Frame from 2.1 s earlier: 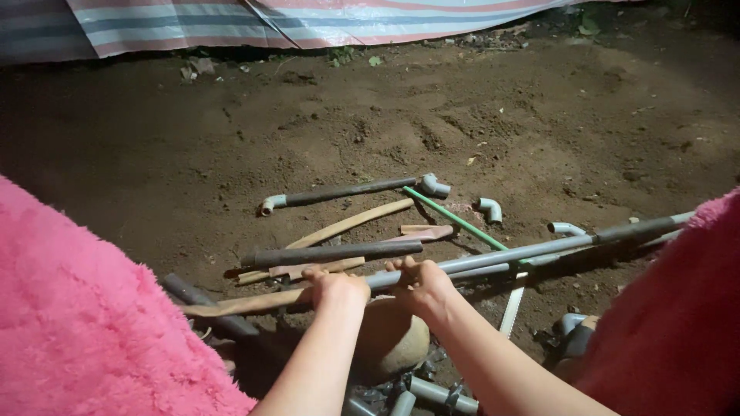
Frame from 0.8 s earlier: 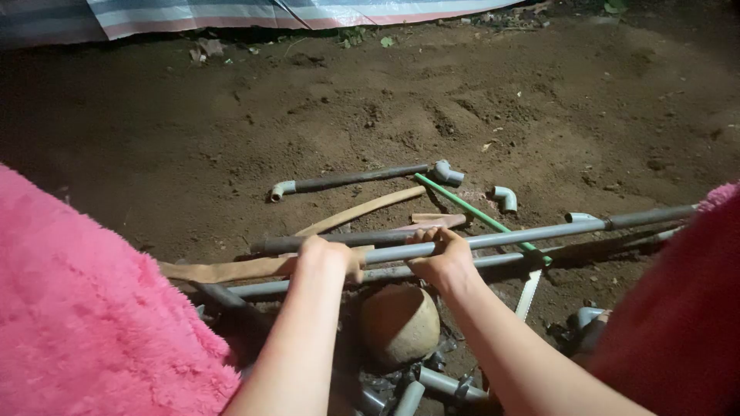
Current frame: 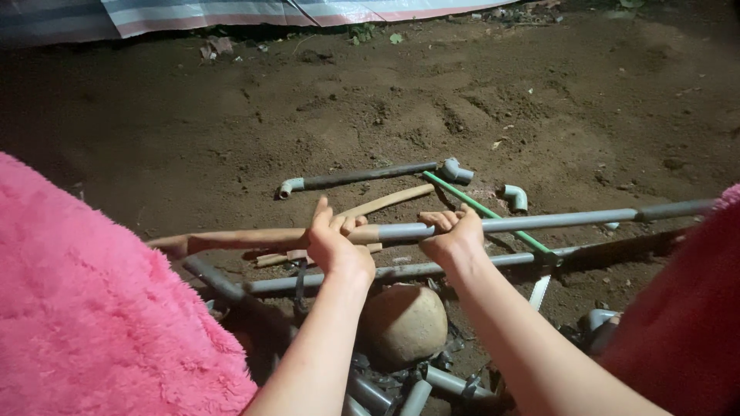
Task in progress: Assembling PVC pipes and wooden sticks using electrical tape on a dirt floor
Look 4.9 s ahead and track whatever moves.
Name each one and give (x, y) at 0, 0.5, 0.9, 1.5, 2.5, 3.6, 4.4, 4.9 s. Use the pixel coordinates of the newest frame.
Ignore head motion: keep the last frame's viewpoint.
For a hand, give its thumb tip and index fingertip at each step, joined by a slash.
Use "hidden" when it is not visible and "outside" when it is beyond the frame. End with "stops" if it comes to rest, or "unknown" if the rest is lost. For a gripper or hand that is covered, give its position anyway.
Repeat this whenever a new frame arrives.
long gray PVC pipe with dark sleeve and tan hose: (495, 225) (493, 233) (491, 235) (483, 234) (484, 238) (504, 216) (420, 232) (405, 235)
left hand: (329, 212)/(323, 199) (314, 232)/(324, 229) (303, 234)/(315, 232) (304, 230)/(307, 218) (322, 236)/(328, 255) (245, 200)/(226, 214) (289, 223)/(301, 234) (297, 218)/(309, 228)
right hand: (460, 208)/(462, 221) (451, 219)/(452, 228) (442, 219)/(440, 229) (440, 210)/(439, 234) (446, 219)/(439, 240) (462, 196)/(468, 208) (442, 203)/(435, 213) (433, 210)/(428, 215)

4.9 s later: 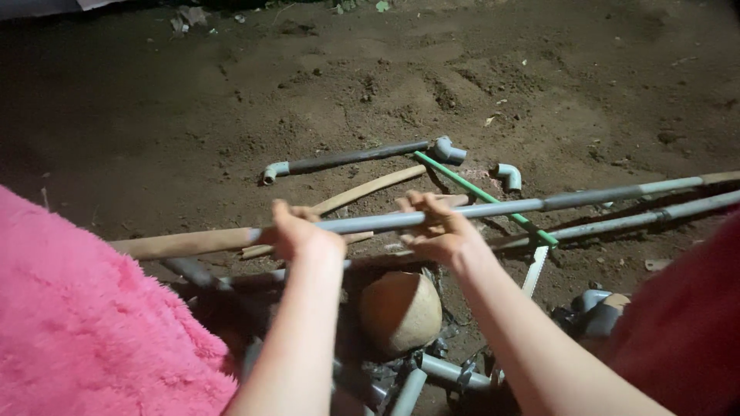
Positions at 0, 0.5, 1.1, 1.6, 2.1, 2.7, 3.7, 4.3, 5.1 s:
long gray PVC pipe with dark sleeve and tan hose: (399, 220) (323, 227) (260, 249) (252, 244) (245, 259) (200, 267) (227, 277) stops
tan hose with pale PVC pipe ends: (721, 178) (703, 183) (706, 191) (706, 191) (706, 191) (706, 191) (706, 191) (630, 184) (637, 200)
left hand: (283, 204)/(296, 215) (279, 212)/(283, 215) (317, 206)/(322, 202) (323, 205)/(319, 207) (370, 205)/(361, 219) (399, 225)/(398, 206) (407, 256)/(400, 226) (408, 233)/(401, 213) (414, 219)/(413, 206)
right hand: (428, 192)/(423, 197) (462, 194)/(462, 199) (430, 164)/(415, 172) (423, 168)/(411, 180) (418, 191)/(412, 196) (406, 240)/(400, 233) (528, 199)/(512, 205) (427, 205)/(424, 212) (418, 200)/(404, 219)

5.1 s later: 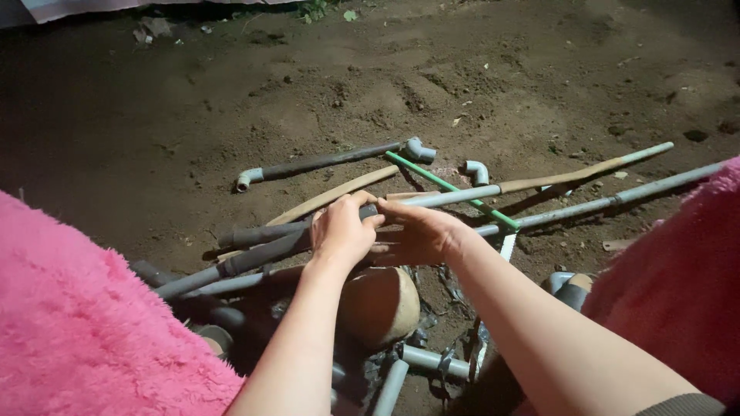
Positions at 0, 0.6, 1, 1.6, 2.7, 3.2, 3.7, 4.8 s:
long gray PVC pipe with dark sleeve and tan hose: (194, 281) (190, 286) (189, 285) (188, 288) (173, 287) (182, 297) (187, 303) (187, 303)
tan hose with pale PVC pipe ends: (562, 178) (567, 178) (587, 155) (585, 131) (585, 167) (632, 137) (565, 73) (451, 160)
left hand: (380, 216)/(379, 204) (375, 229)/(375, 219) (359, 231)/(360, 224) (361, 230)/(362, 227) (353, 213)/(346, 237) (343, 240)/(343, 265) (332, 190)/(339, 195) (317, 153)/(329, 156)
right hand: (382, 197)/(372, 218) (438, 194)/(432, 198) (416, 199)/(442, 201) (403, 194)/(434, 197) (480, 182)/(474, 186) (539, 124)/(531, 135) (530, 127)/(537, 121) (424, 183)/(411, 140)

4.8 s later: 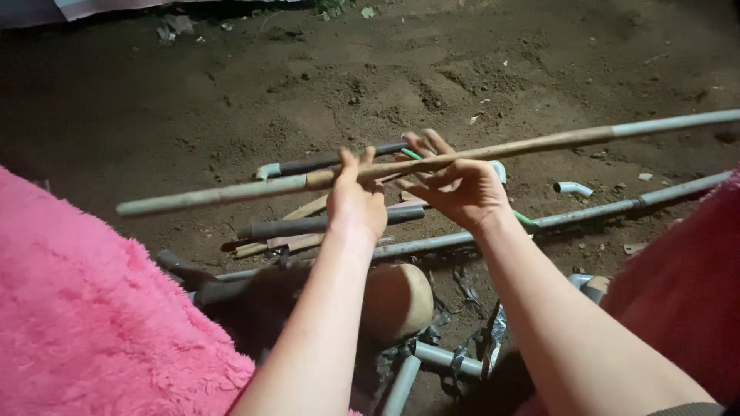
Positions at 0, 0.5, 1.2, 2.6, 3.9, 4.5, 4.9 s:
long gray PVC pipe with dark sleeve and tan hose: (202, 297) (202, 297) (199, 298) (175, 268) (186, 284) (195, 277) (196, 275)
tan hose with pale PVC pipe ends: (474, 155) (538, 163) (596, 174) (577, 202) (574, 203) (602, 183) (615, 157)
left hand: (336, 148)/(348, 151) (313, 162)/(306, 161) (376, 257)/(357, 240) (317, 195)/(310, 218) (326, 216)/(323, 232) (334, 205)/(340, 229) (338, 200)/(343, 224)
right hand: (442, 179)/(430, 136) (511, 147)/(508, 139) (502, 149)/(491, 160) (450, 199)/(454, 205) (451, 202)/(449, 216) (496, 179)/(488, 194) (477, 174)/(486, 188)

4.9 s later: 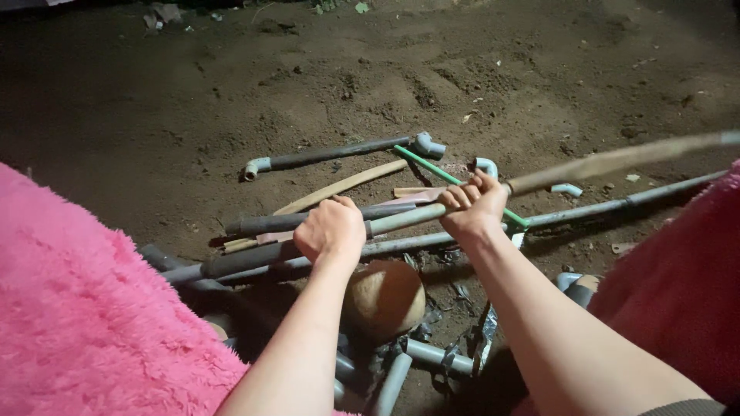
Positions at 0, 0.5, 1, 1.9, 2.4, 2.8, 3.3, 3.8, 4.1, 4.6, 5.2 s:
long gray PVC pipe with dark sleeve and tan hose: (186, 274) (205, 275) (197, 275) (191, 280) (179, 273) (189, 276) (190, 274) (192, 281) (194, 280) (183, 271) (179, 266)
tan hose with pale PVC pipe ends: (613, 159) (581, 182) (587, 179) (602, 179) (589, 160) (593, 177) (597, 177) (608, 177) (606, 174) (594, 166) (575, 155)
left hand: (334, 198)/(338, 222) (363, 199)/(362, 224) (354, 209)/(346, 229) (350, 215)/(343, 231) (392, 211)/(384, 227) (385, 238)/(376, 240) (376, 245)/(371, 232) (357, 253)/(354, 243) (385, 239)/(378, 239) (379, 220)/(382, 221) (374, 219)/(373, 207)
right hand: (474, 173)/(483, 188) (434, 196)/(443, 209) (449, 195)/(461, 205) (470, 189)/(479, 203) (452, 177)/(460, 187) (470, 182)/(464, 188) (484, 182)/(472, 187) (493, 184)/(485, 192) (493, 179)/(486, 187) (467, 174)/(470, 183) (429, 181)/(433, 193)

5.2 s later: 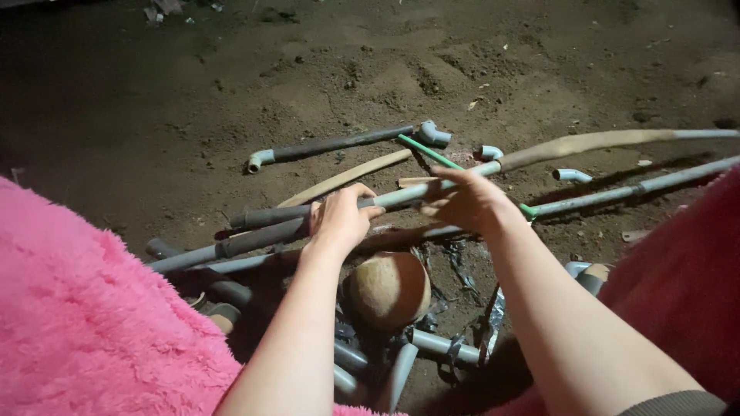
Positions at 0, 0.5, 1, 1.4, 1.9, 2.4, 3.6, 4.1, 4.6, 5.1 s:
long gray PVC pipe with dark sleeve and tan hose: (185, 260) (212, 269) (216, 270) (192, 273) (166, 280) (174, 283) (222, 268) (272, 264) (230, 283) (216, 276)
tan hose with pale PVC pipe ends: (584, 141) (578, 150) (594, 145) (580, 139) (559, 146) (573, 150) (600, 152) (611, 171) (610, 203) (611, 182)
roll of black electrical tape: hidden hidden (190, 302) (190, 302) (180, 306) (171, 310) (418, 192) (433, 182) (396, 207) (434, 178)
left hand: (378, 210)/(376, 198) (393, 207)/(384, 190) (367, 272)/(350, 265) (300, 263)/(289, 272) (229, 285)/(205, 286) (224, 294)/(200, 302) (434, 181)/(408, 176) (434, 172)/(433, 166) (395, 202)/(400, 187) (441, 198)/(453, 167)
right hand: (434, 171)/(438, 183) (413, 199)/(412, 204) (422, 194)/(435, 192) (408, 193)/(424, 188) (389, 200)/(396, 187) (390, 206)/(406, 194) (412, 197)/(421, 206) (425, 203)/(422, 225) (425, 245)/(415, 249) (428, 222)/(427, 206)

